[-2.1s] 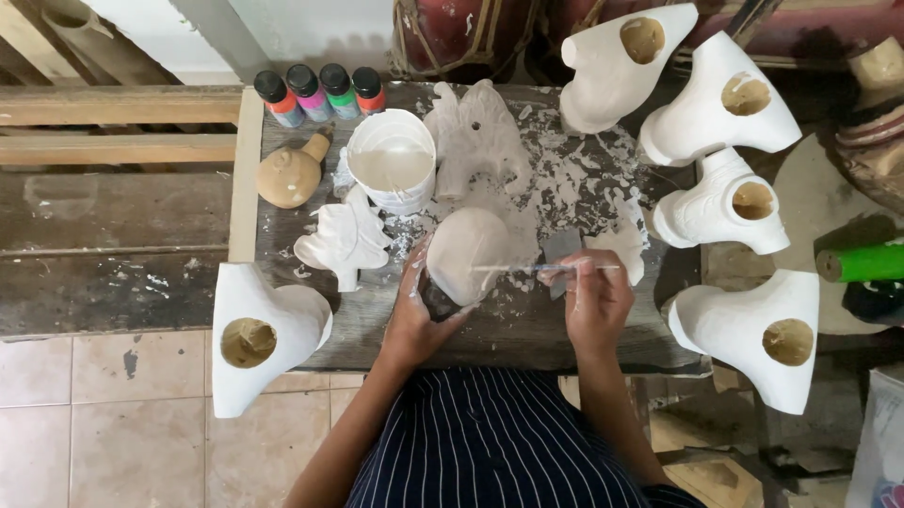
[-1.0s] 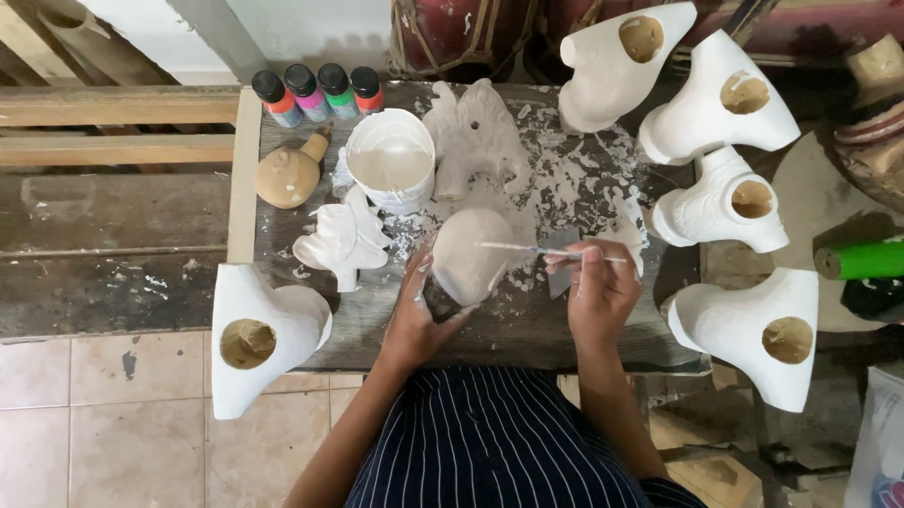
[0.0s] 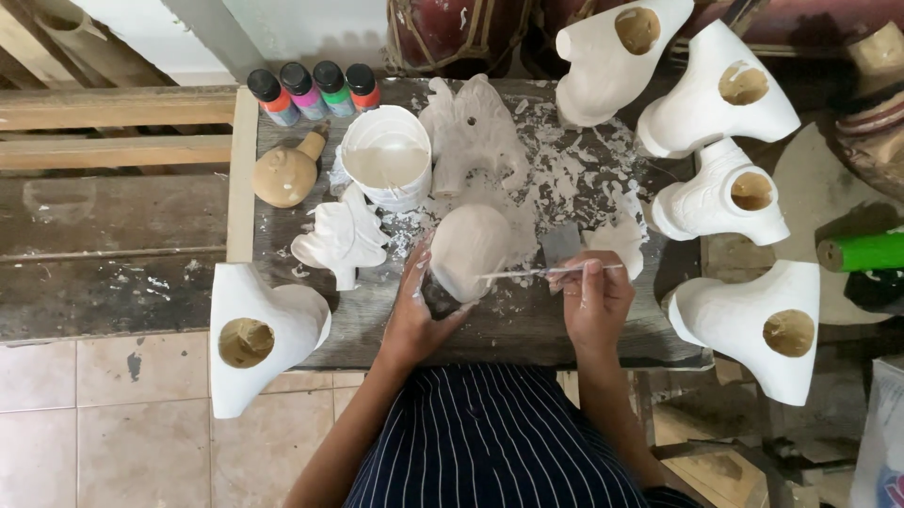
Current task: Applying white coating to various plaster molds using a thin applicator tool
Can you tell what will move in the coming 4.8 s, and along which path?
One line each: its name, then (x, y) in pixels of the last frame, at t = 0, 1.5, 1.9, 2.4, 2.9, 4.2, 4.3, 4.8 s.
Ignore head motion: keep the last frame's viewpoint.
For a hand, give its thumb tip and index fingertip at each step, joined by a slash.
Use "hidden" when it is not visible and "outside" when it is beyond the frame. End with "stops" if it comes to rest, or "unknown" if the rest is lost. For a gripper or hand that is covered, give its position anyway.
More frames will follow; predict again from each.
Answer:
thin paintbrush: (551, 271) (555, 273) (549, 265) (554, 259) (568, 235) (573, 216) (563, 237) (560, 227)
right hand: (597, 260)/(577, 265) (600, 263)/(584, 267) (595, 251)/(578, 258) (606, 248)/(589, 254) (621, 237)/(601, 237) (616, 216)/(598, 220) (605, 225)/(586, 232) (598, 221)/(581, 228)

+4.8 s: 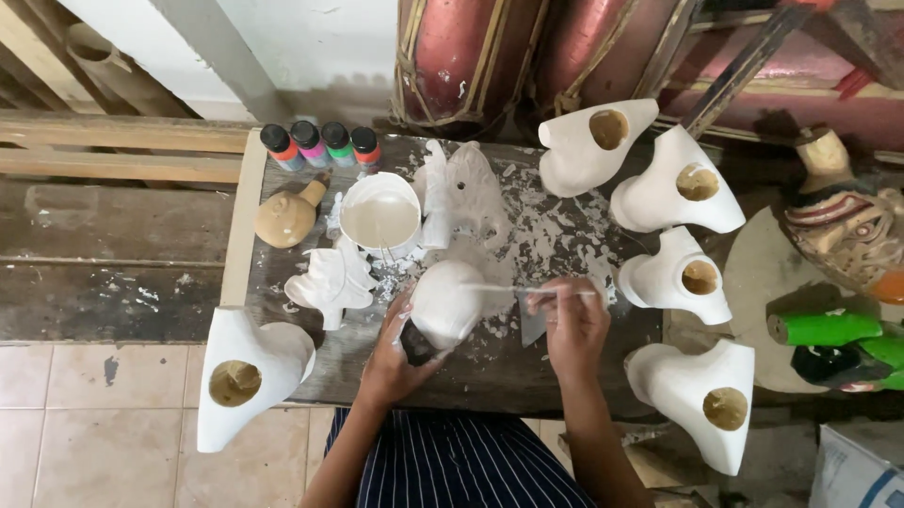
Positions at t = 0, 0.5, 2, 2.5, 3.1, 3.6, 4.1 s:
thin paintbrush: (531, 291) (511, 330) (528, 310) (541, 292) (534, 298) (531, 314) (547, 294)
right hand: (565, 289)/(550, 294) (535, 324)/(519, 326) (572, 303)/(553, 306) (583, 299)/(565, 298) (571, 296)/(554, 299) (575, 305)/(561, 310) (591, 292)/(574, 296)

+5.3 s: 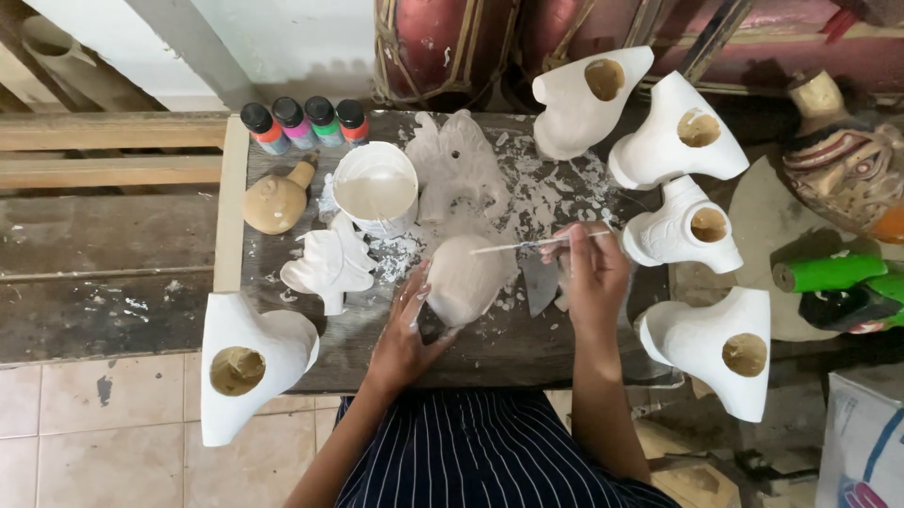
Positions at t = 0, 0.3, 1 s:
thin paintbrush: (541, 243) (522, 201) (384, 183)
right hand: (580, 232)/(565, 241) (558, 189)/(540, 192) (395, 163)/(390, 167)

